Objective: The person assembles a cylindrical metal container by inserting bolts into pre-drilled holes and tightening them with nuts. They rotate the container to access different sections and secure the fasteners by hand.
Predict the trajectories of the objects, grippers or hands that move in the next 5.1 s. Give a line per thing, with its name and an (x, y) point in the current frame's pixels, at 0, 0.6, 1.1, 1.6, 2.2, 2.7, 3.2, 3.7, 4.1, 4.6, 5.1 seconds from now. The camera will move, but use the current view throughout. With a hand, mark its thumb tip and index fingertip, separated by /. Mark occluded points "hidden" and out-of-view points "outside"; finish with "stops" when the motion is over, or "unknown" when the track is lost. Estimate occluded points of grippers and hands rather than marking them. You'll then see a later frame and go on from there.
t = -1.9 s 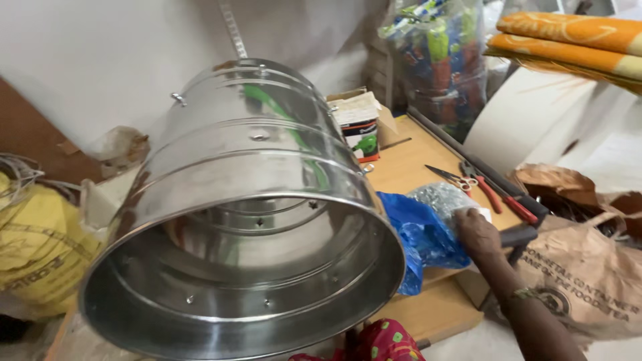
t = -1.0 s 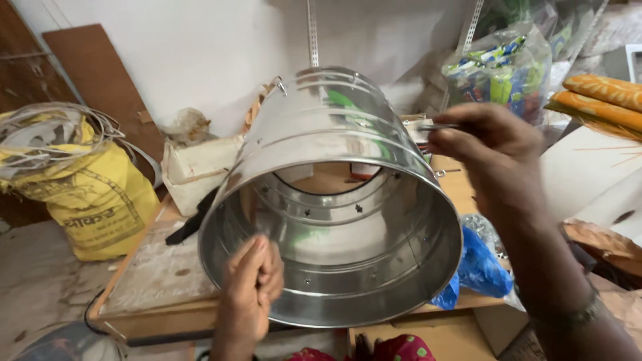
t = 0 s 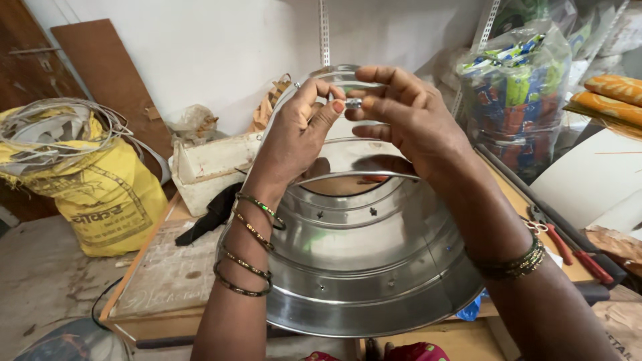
left hand: (344, 102)/(342, 104) (353, 114)/(351, 98) (356, 120)/(353, 103) (355, 122)/(352, 103) (356, 122)/(352, 102) (352, 120)/(348, 102) (354, 121)/(350, 101) (353, 115)/(344, 107) (341, 103)/(331, 132) (352, 114)/(346, 110) (358, 119)/(347, 121)
right hand: (369, 100)/(362, 92) (369, 86)/(357, 98) (369, 101)/(365, 97) (364, 103)/(364, 101) (362, 104)/(359, 102) (362, 107)/(358, 108) (363, 95)/(360, 118) (363, 103)/(359, 109) (355, 118)/(351, 109) (362, 105)/(358, 108) (361, 108)/(360, 109)

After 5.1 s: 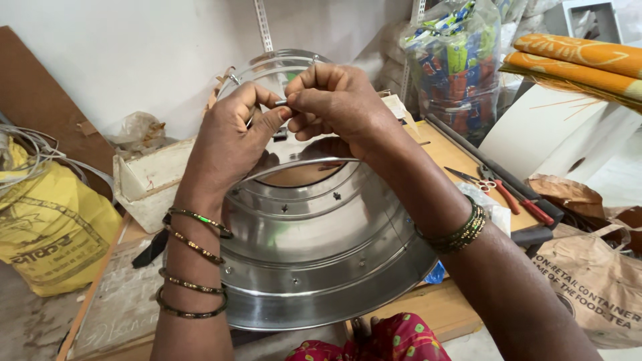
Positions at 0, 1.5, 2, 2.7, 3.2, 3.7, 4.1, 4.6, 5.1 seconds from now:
steel eye bolt: (284, 102) (291, 93) (282, 92) (282, 95) (286, 95) (291, 84) (284, 102) (276, 107) (275, 105)
large flat metal washer: hidden hidden (202, 127) (226, 106) (248, 108) (255, 111) (262, 118) (261, 120) (253, 114)
left hand: (290, 108)/(282, 111) (211, 90)/(231, 96) (191, 101)/(209, 97) (240, 107)/(242, 93) (256, 107)/(258, 107) (262, 109)/(262, 107) (263, 113)/(269, 109) (265, 113)/(271, 108) (258, 110)/(264, 101)
right hand: (293, 96)/(293, 97) (299, 87)/(299, 88) (295, 93)/(292, 89) (289, 94)/(288, 90) (297, 89)/(286, 84) (294, 77)/(287, 77) (286, 97)/(279, 96) (280, 106)/(267, 89) (277, 115)/(273, 103)

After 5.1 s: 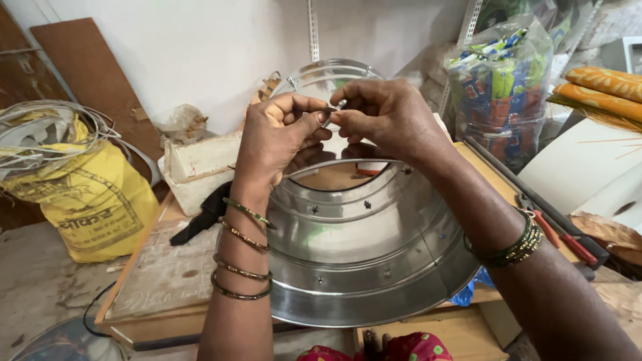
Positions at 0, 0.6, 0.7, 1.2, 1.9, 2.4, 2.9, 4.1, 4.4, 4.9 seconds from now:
stainless steel cylindrical container: (341, 191) (348, 182) (350, 181) (359, 175) (363, 172) (357, 184) (356, 203) (351, 188) (349, 184) (347, 176)
steel eye bolt: (336, 107) (391, 82) (404, 86) (396, 114) (384, 121) (387, 120) (403, 125) hidden hidden hidden
large flat metal washer: (328, 112) (370, 113) (376, 113) (403, 113) (393, 115) (394, 125) (394, 125) hidden hidden hidden
left hand: (318, 110)/(323, 103) (302, 153)/(307, 138) (301, 159)/(306, 146) (298, 166)/(300, 156) (295, 167)/(297, 158) (297, 164)/(302, 152) (302, 183)/(316, 151) (407, 114)/(390, 107) (398, 115)/(391, 109) (390, 90)/(386, 88)
right hand: (337, 117)/(333, 105) (396, 91)/(393, 77) (407, 93)/(402, 82) (399, 116)/(395, 102) (393, 113)/(383, 109) (397, 114)/(389, 92) (397, 211)/(391, 193) (377, 189)/(375, 177) (388, 163)/(390, 152) (381, 151)/(384, 143)

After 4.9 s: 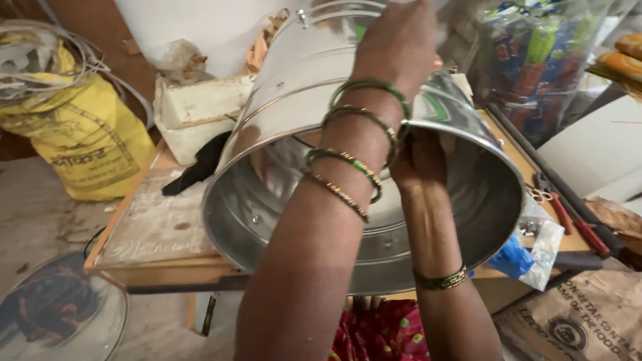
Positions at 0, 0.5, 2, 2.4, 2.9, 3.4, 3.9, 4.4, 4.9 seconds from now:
left hand: (429, 37)/(424, 35) (430, 39)/(427, 38) (418, 36)/(420, 32) (430, 54)/(425, 43) (429, 55)/(428, 49) (430, 53)/(433, 46) (425, 52)/(426, 49) (431, 54)/(428, 50) (431, 60)/(424, 49)
right hand: (405, 117)/(409, 109) (404, 112)/(407, 104) (412, 107)/(411, 99) (410, 107)/(408, 99) (412, 105)/(408, 97) (408, 110)/(403, 101) (407, 116)/(400, 106) (406, 113)/(398, 103) (413, 108)/(405, 98)

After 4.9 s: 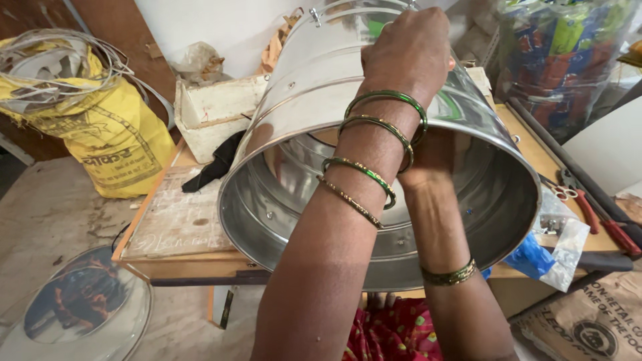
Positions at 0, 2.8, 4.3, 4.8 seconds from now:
stainless steel cylindrical container: (374, 145) (395, 135) (384, 137) (384, 138)
left hand: (446, 56)/(439, 45) (465, 44)/(447, 38) (457, 32)/(449, 15) (447, 40)/(438, 47)
right hand: (427, 106)/(418, 96) (448, 90)/(431, 72) (442, 96)/(423, 81) (439, 100)/(420, 83)

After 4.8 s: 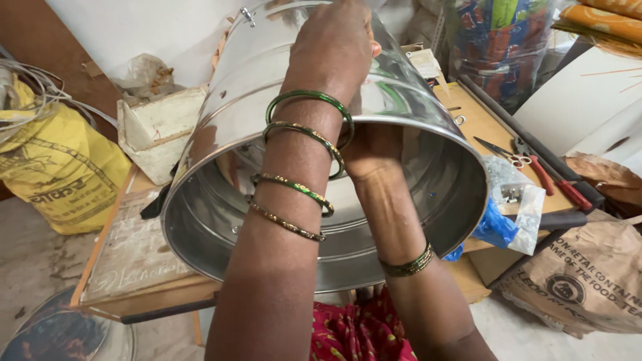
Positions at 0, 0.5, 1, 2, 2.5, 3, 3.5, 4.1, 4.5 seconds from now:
stainless steel cylindrical container: (321, 143) (325, 140) (324, 142) (323, 139) (324, 138) (323, 148) (339, 144) (333, 142) (328, 150)
left hand: (366, 37)/(359, 45) (367, 24)/(369, 23) (370, 36)/(366, 33) (373, 39)/(364, 41) (373, 32)/(365, 36) (393, 14)/(371, 7) (246, 156)/(214, 108) (233, 153)/(201, 120) (231, 156)/(196, 118)
right hand: (377, 95)/(357, 81) (388, 96)/(366, 80) (393, 93)/(370, 80) (375, 96)/(359, 93) (381, 98)/(367, 96) (379, 293)/(372, 296) (537, 216)/(532, 214) (514, 200)/(513, 195) (561, 173)/(558, 167)

